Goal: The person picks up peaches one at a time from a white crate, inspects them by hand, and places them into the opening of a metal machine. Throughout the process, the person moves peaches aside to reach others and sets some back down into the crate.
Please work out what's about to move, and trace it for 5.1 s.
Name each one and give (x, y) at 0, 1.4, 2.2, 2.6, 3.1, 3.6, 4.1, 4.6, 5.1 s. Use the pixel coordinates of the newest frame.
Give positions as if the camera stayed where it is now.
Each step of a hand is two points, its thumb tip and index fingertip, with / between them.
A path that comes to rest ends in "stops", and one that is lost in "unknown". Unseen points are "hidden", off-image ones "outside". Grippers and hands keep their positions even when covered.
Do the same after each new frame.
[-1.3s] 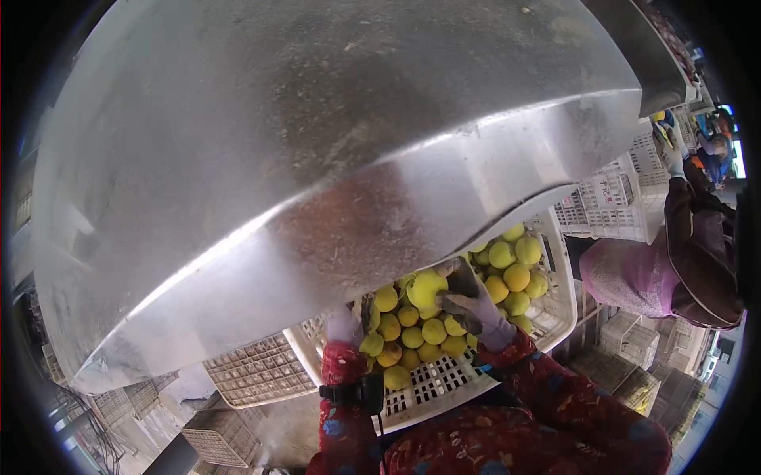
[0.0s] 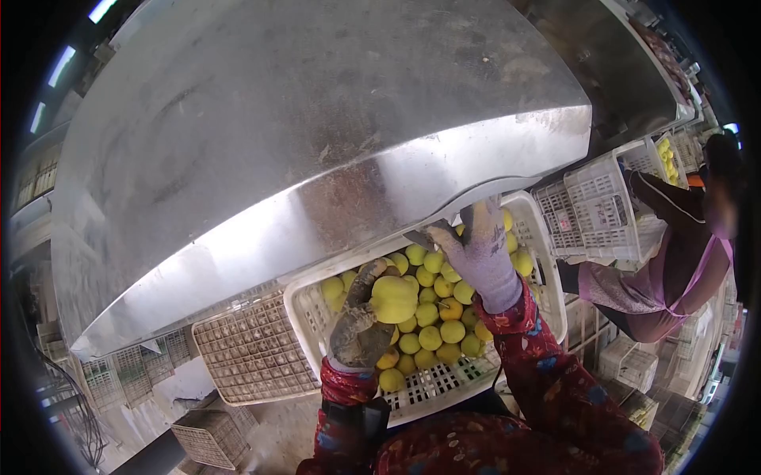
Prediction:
yellow-green peach: hidden (379, 291) (420, 262) hidden hidden hidden hidden hidden hidden
yellow peach: hidden hidden hidden hidden (371, 310) (380, 315) (388, 304) (428, 227) hidden
green peach: hidden hidden hidden (407, 285) (396, 293) (438, 322) hidden hidden hidden
left hand: (367, 308)/(383, 262) (376, 299)/(372, 279) (402, 290)/(378, 255) (410, 309)/(388, 283) (371, 312)/(363, 300) (348, 325)/(377, 293) (374, 332)/(370, 273) (385, 302)/(382, 261) (447, 350)/(439, 323)
right hand: (423, 237)/(454, 188) (408, 311)/(427, 265) (418, 291)/(440, 242) (439, 270)/(452, 244) (399, 306)/(394, 275) (444, 353)/(446, 296) (410, 217)/(443, 173) (424, 254)/(452, 203) (470, 299)/(474, 277)

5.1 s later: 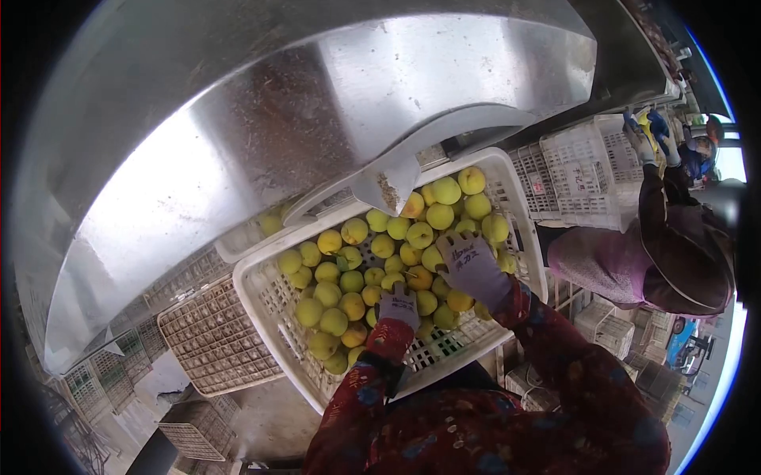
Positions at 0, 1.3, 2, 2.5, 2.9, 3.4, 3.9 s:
yellow-green peach: (394, 283) (362, 288) hidden hidden hidden hidden hidden
yellow-green peach: hidden hidden (348, 266) (389, 265) (391, 247) hidden hidden
left hand: (418, 324)/(408, 294) (371, 321)/(343, 261) (337, 298)/(331, 228) (383, 295)/(358, 227) (382, 286)/(354, 255) (376, 289)/(357, 266) (390, 281)/(377, 261)
right hand: (440, 269)/(445, 244) (389, 204)/(440, 131) (366, 178)/(401, 125) (391, 313)/(422, 238) (385, 283)/(414, 208) (397, 193)/(426, 146) (414, 247)/(417, 224)

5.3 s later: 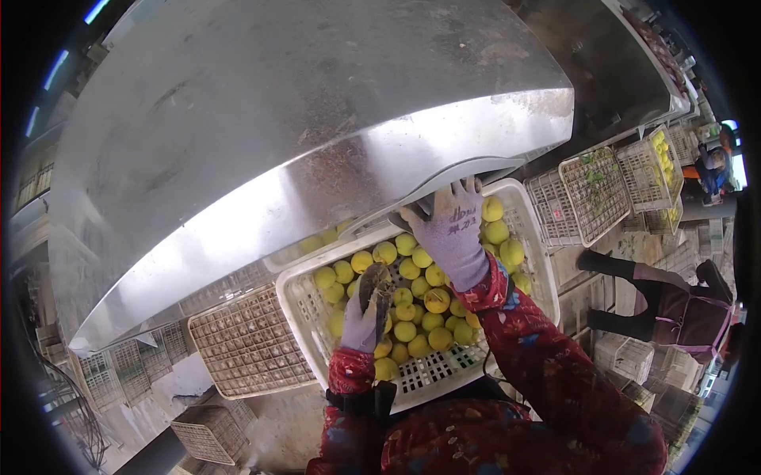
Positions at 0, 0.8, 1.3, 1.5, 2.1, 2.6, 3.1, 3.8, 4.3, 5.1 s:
yellow peach: hidden (439, 253) (411, 220) hidden hidden hidden hidden hidden hidden hidden
green peach: hidden hidden hidden hidden (397, 297) (427, 271) hidden hidden hidden hidden
yellow peach: hidden hidden hidden hidden (363, 287) (376, 294) (406, 296) hidden hidden hidden
orange-yellow peach: hidden hidden hidden hidden (385, 332) (400, 349) (399, 368) (387, 318) (402, 291) hidden
left hand: (382, 292)/(375, 267) (420, 326)/(407, 297) (419, 345)/(422, 310) (418, 347)/(421, 310) (381, 297)/(367, 267) (378, 312)/(385, 285) (389, 313)/(397, 274) (351, 271)/(372, 260) (341, 277)/(351, 245) (414, 339)/(409, 314)
right hand: (404, 213)/(433, 171) (434, 275)/(442, 234) (402, 234)/(420, 189) (390, 230)/(417, 183) (440, 265)/(449, 211) (417, 304)/(448, 249) (425, 320)/(422, 271) (401, 206)/(418, 177) (401, 326)/(421, 261) (425, 276)/(429, 254)

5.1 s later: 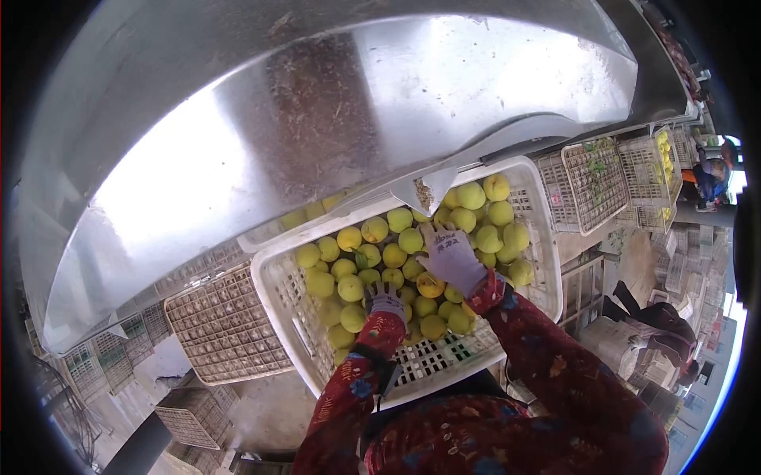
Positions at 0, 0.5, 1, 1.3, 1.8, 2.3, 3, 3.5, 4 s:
yellow peach: hidden (405, 295) (396, 288) (401, 269) hidden hidden hidden hidden hidden
yellow-green peach: hidden hidden (358, 312) (364, 299) (358, 275) hidden hidden hidden hidden
spotted yellow peach: hidden hidden hidden hidden hidden hidden (421, 265) (441, 287) hidden
yellow peach: hidden hidden hidden hidden hidden hidden (374, 288) (384, 314) (384, 281)
left hand: (405, 326)/(399, 298) (408, 310)/(391, 282) (403, 323)/(363, 266) (402, 295)/(363, 250) (359, 307)/(321, 245) (370, 289)/(353, 261) (381, 300)/(369, 268) (395, 343)/(378, 278) (404, 327)/(345, 250)
right hand: (422, 258)/(427, 233) (438, 296)/(444, 236) (403, 171)/(445, 125) (404, 317)/(438, 237) (425, 196)/(468, 129) (415, 187)/(441, 145) (428, 282)/(417, 244) (429, 330)/(460, 253) (438, 261)/(479, 189)

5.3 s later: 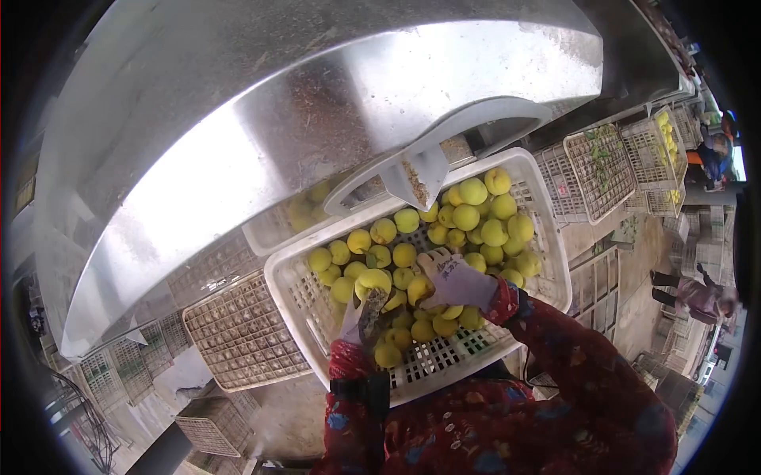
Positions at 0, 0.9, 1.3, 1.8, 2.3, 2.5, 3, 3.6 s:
yellow-green peach: (373, 285) (354, 279) (419, 212) hidden hidden hidden hidden hidden
left hand: (372, 290)/(376, 277) (352, 327)/(336, 244) (384, 279)/(379, 239) (403, 294)/(392, 266) (418, 284)/(391, 263) (419, 285)/(392, 264) (421, 303)/(401, 275) (377, 296)/(366, 280)
right hand: (423, 305)/(419, 263) (404, 175)/(438, 119) (411, 253)/(448, 180) (439, 248)/(436, 226) (443, 267)/(438, 235) (451, 285)/(453, 219) (412, 200)/(440, 138) (441, 291)/(432, 266)

